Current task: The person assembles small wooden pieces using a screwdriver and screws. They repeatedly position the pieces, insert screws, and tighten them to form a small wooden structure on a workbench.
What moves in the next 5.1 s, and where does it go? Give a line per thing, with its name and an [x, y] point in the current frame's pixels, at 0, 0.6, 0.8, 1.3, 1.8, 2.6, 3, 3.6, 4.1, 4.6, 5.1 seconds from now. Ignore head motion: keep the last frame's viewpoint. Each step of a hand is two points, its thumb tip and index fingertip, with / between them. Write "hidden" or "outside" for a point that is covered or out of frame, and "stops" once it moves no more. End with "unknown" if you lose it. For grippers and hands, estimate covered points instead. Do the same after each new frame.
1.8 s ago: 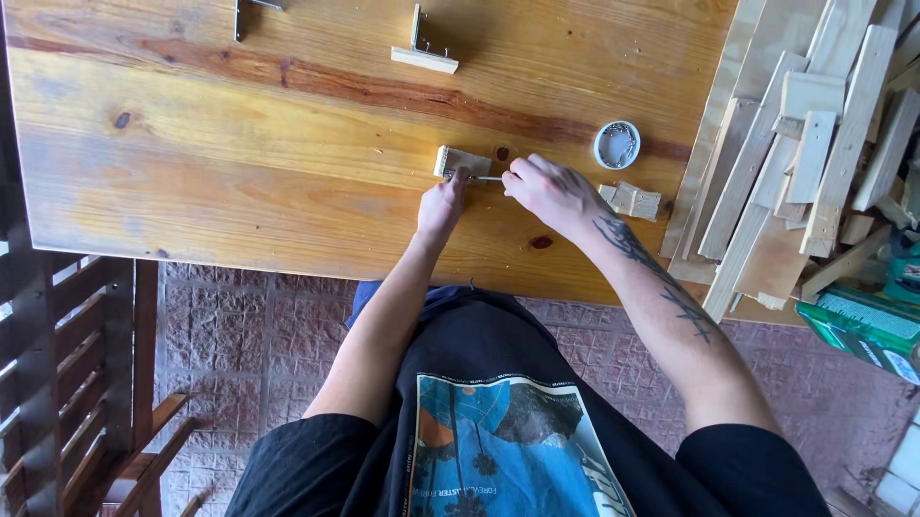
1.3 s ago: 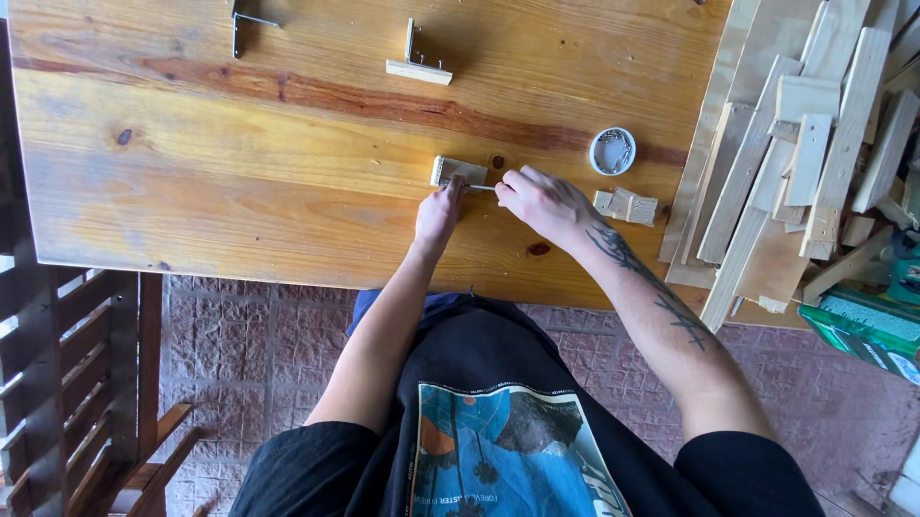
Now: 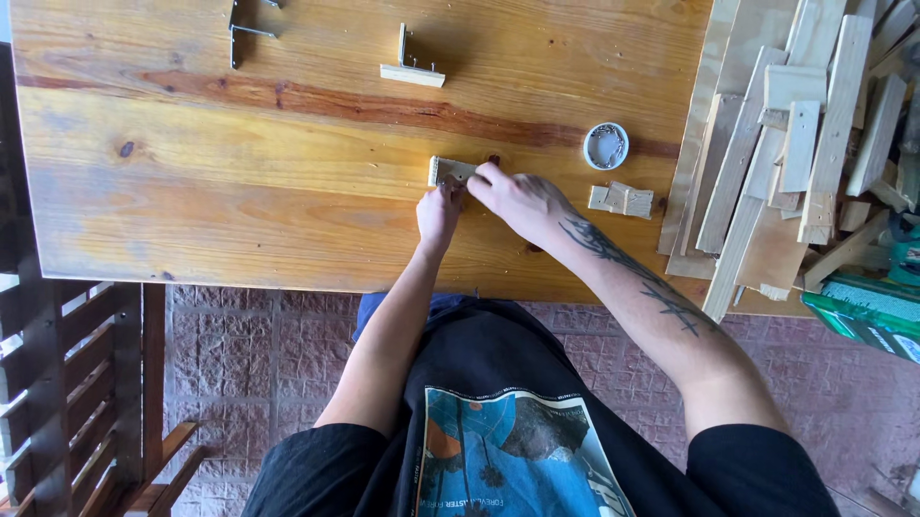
screwdriver with black and green handle: [466, 181] [488, 187] [486, 187] [491, 189] [483, 191] [479, 193] [481, 187] [479, 188] [488, 180] [481, 188] [490, 190]
right hand: [487, 191]/[481, 191] [495, 200]/[503, 190] [492, 197]/[501, 187] [488, 191]/[500, 174] [496, 208]/[496, 202] [492, 205]/[495, 203] [494, 194]/[498, 189] [487, 196]/[494, 186] [491, 189]/[498, 177] [496, 198]/[493, 192] [512, 206]/[494, 172]

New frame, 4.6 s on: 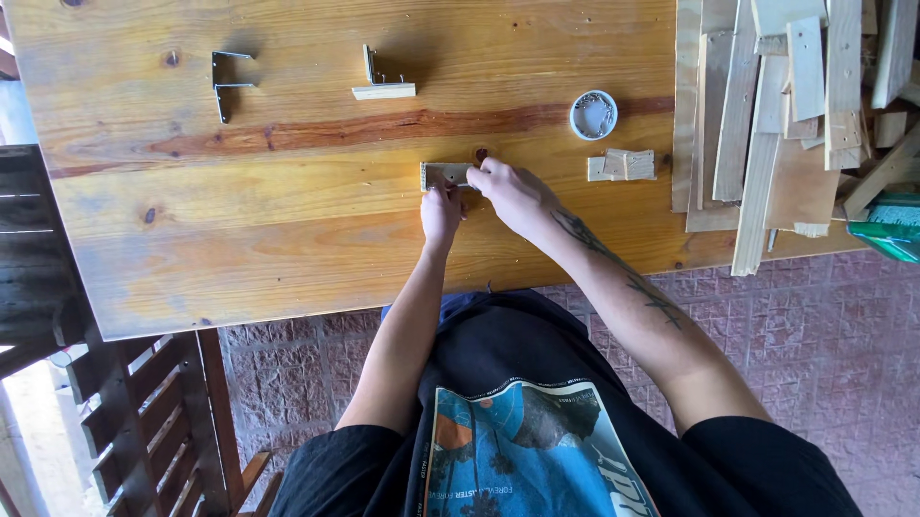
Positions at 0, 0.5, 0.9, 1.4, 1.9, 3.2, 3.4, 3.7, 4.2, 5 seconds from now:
screwdriver with black and green handle: [466, 185] [472, 185] [480, 178] [503, 187] [551, 186] [560, 185] stops
L-shaped wooden assembly with metal bracket: [444, 175] [443, 175] [444, 175] [445, 175] [448, 195] [451, 191] [450, 186] [447, 179] [453, 179] [454, 184]
left hand: [457, 188]/[455, 189] [458, 188]/[454, 190] [459, 187]/[455, 189] [455, 188]/[452, 190] [440, 209]/[439, 203] [457, 210]/[435, 187] [456, 210]/[435, 186] [456, 208]/[436, 187] [456, 210]/[438, 185] [454, 207]/[437, 178]
right hand: [482, 192]/[479, 186] [496, 196]/[471, 168] [488, 177]/[495, 181] [521, 179]/[529, 190] [557, 214]/[569, 203] [506, 175]/[505, 172] [458, 200]/[457, 196] [447, 188]/[445, 188] [453, 177]/[462, 177] [474, 194]/[470, 192]

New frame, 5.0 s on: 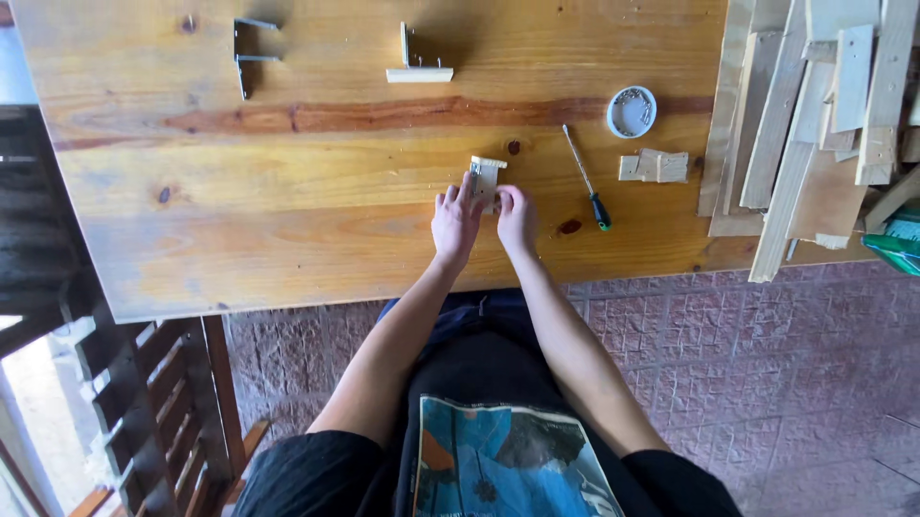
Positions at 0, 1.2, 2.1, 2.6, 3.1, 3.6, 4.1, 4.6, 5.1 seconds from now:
screwdriver with black and green handle: [588, 182] [588, 182] [588, 182] [588, 182] [588, 182] [588, 182] [581, 195] [534, 209] [529, 201]
left hand: [484, 205]/[469, 174] [484, 207]/[472, 176] [476, 209]/[474, 180] [476, 209]/[474, 180] [473, 191]/[481, 180] [478, 180]/[480, 177] stops
right hand: [503, 191]/[499, 188] [492, 185]/[498, 183] [480, 179]/[484, 179] [479, 179]/[482, 179] [481, 176]/[482, 179] [481, 180]/[482, 181] [594, 217]/[598, 214] [547, 226]/[550, 212] [542, 214]/[543, 199]

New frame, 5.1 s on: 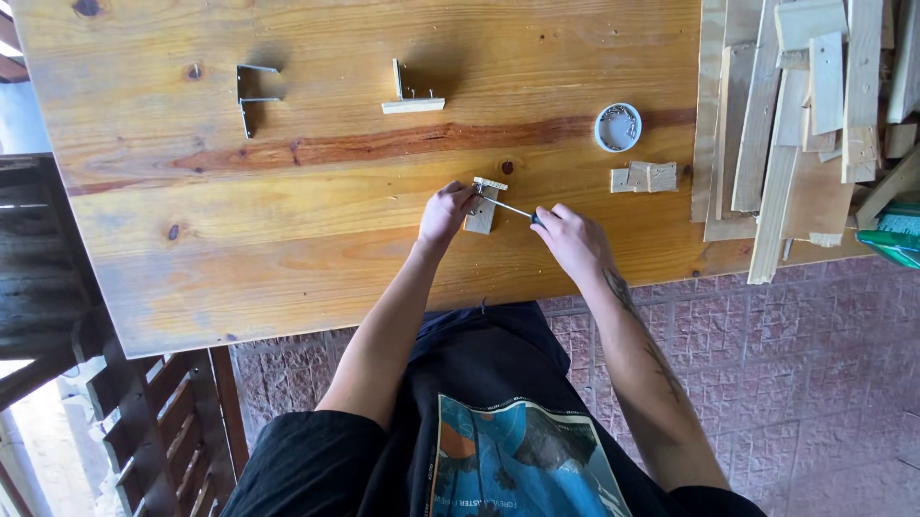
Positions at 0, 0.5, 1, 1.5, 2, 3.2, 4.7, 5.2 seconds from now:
screwdriver with black and green handle: [523, 214] [512, 208] [497, 204] stops
right hand: [536, 226]/[536, 212] [522, 220]/[523, 198] [516, 217]/[512, 213] [508, 216]/[509, 216] [503, 219]/[494, 206] [512, 215]/[507, 212] [506, 216]/[500, 209] [503, 216]/[493, 196]

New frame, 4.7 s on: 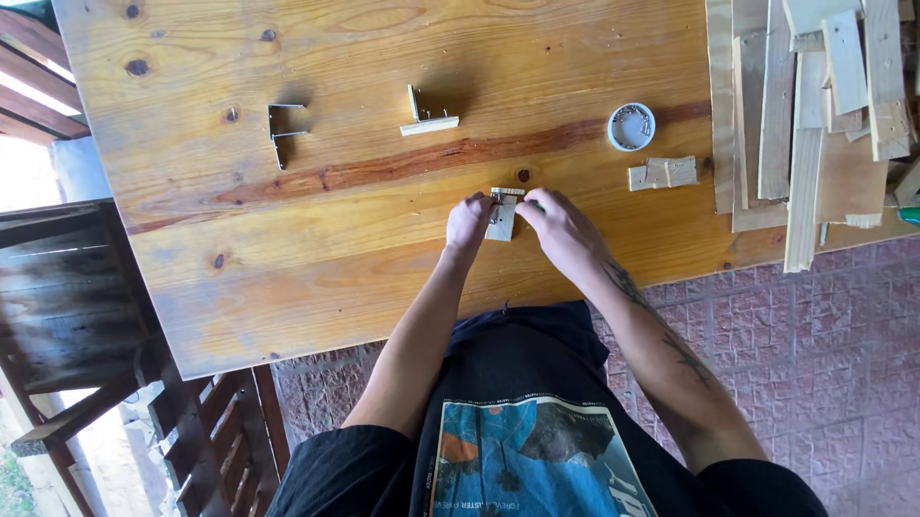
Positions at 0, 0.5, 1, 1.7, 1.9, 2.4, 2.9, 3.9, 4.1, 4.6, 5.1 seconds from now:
screwdriver with black and green handle: [515, 203] [520, 202] [513, 209] [523, 211] [527, 213] [526, 209] [570, 228] [554, 224] stops
L-shaped wooden assembly with metal bracket: [503, 214] [502, 213] [502, 211] [504, 210] [503, 211] [505, 210] [496, 204] [502, 186] [471, 136] [394, 29] [396, 40]
left hand: [495, 208]/[493, 207] [495, 207]/[492, 206] [493, 206]/[491, 205] [495, 206]/[493, 205] [495, 207]/[493, 206] [496, 207]/[494, 205] [488, 204]/[487, 205] [504, 201]/[497, 199] [471, 156]/[464, 148] [393, 84]/[367, 36] [403, 93]/[386, 76]
right hand: [529, 219]/[522, 213] [526, 220]/[514, 201] [521, 225]/[521, 215] [525, 217]/[538, 208] [530, 214]/[549, 217] [530, 213]/[534, 213] [593, 246]/[595, 241] [518, 185]/[514, 184] [489, 135]/[479, 131] [409, 17]/[404, 15] [416, 26]/[422, 35]

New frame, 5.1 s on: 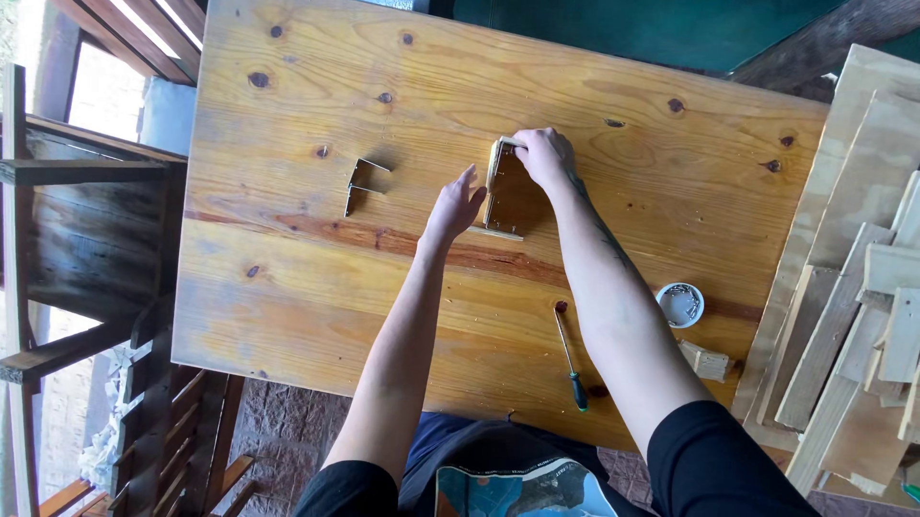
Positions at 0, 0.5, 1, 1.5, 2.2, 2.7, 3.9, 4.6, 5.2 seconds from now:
small flat plywood piece: [704, 362] [704, 362] [704, 362] [704, 362] [704, 362] [704, 362] [713, 363] [675, 382] [524, 338]
left hand: [485, 190]/[475, 167] [497, 203]/[486, 180] [496, 205]/[486, 179] [494, 204]/[487, 181] [492, 203]/[487, 163] [463, 201]/[459, 184] [668, 370]/[694, 340] [653, 391]/[662, 370] [510, 345]/[519, 323]
right hand: [521, 146]/[524, 157] [519, 147]/[512, 148] [513, 146]/[510, 152] [513, 149]/[507, 151] [516, 153]/[503, 139] [572, 244]/[585, 227] [704, 386]/[740, 356] [670, 392]/[686, 369] [534, 351]/[538, 326]

